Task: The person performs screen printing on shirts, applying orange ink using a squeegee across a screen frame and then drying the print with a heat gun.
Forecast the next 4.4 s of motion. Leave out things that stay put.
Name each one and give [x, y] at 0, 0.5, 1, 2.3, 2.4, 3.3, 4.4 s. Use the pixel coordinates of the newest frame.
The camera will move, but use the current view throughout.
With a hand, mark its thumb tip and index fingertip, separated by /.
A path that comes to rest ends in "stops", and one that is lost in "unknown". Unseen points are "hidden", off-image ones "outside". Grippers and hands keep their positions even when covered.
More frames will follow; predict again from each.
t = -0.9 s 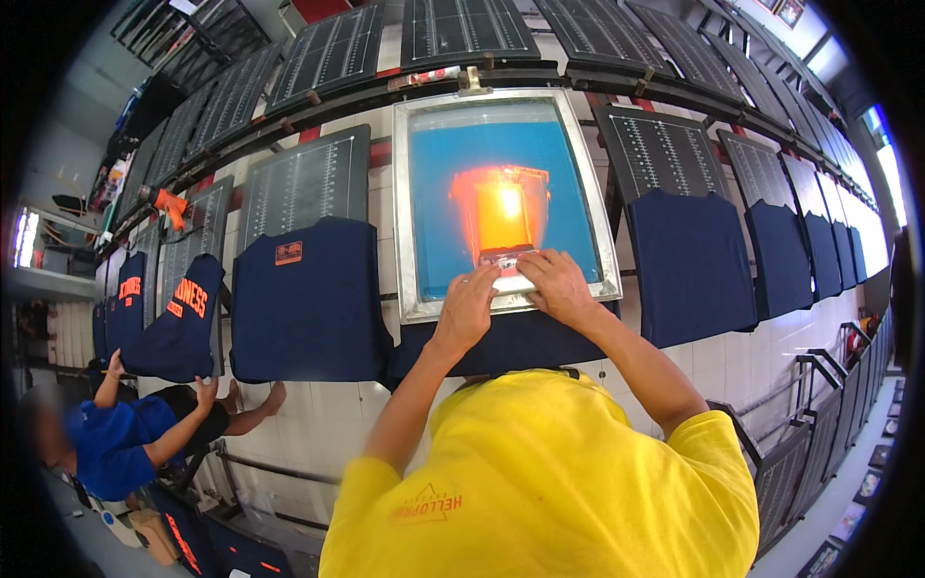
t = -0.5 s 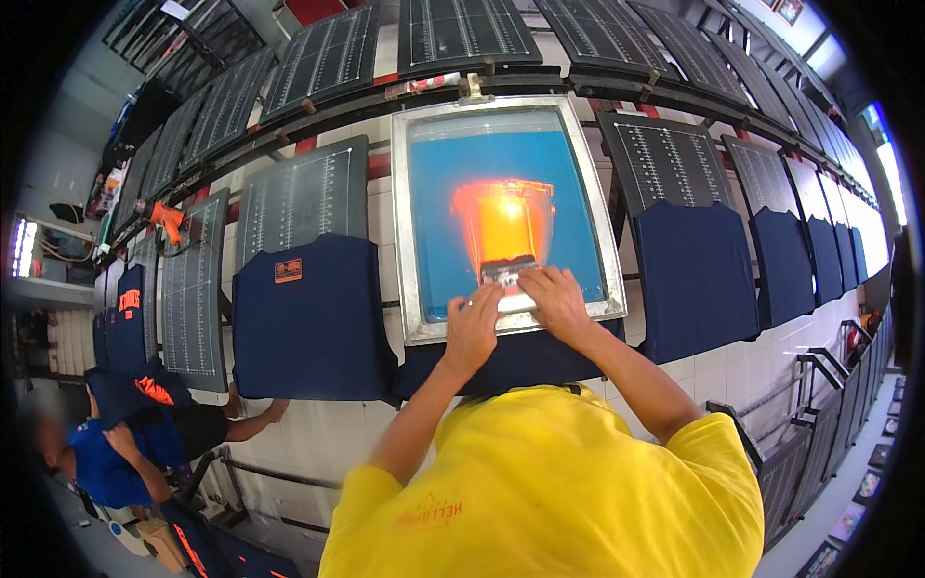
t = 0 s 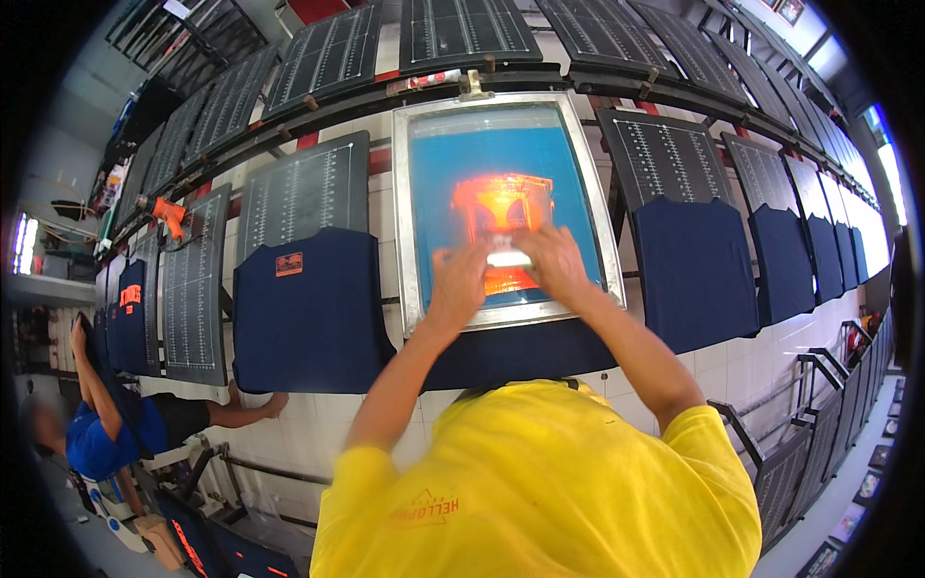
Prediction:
aluminum screen printing frame with blue mesh: [504, 207] [504, 207] [504, 207] [496, 208] [495, 207] [495, 206] [697, 217]
metal-handled squeegee: [506, 251] [503, 244] [511, 241] [510, 308] stops
left hand: [483, 267]/[492, 244] [483, 264]/[491, 244] [488, 256]/[496, 237] [407, 280]/[381, 272] [407, 280]/[382, 272] [404, 279]/[388, 265] [637, 267]/[625, 250]
right hand: [527, 263]/[516, 243] [525, 253]/[515, 241] [533, 246]/[525, 235] [606, 258]/[605, 246] [605, 257]/[603, 247] [606, 252]/[605, 247] [746, 260]/[743, 252]

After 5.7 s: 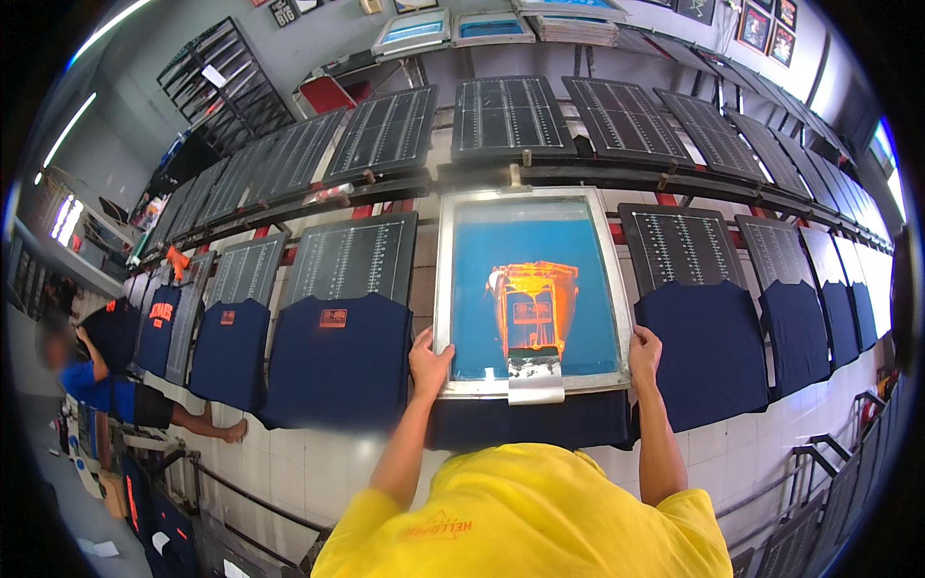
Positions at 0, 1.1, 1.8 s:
left hand: [450, 346]/[441, 329] [447, 345]/[434, 331] [499, 404]/[512, 414]
right hand: [634, 335]/[633, 326] [628, 331]/[628, 323] [558, 404]/[542, 376]

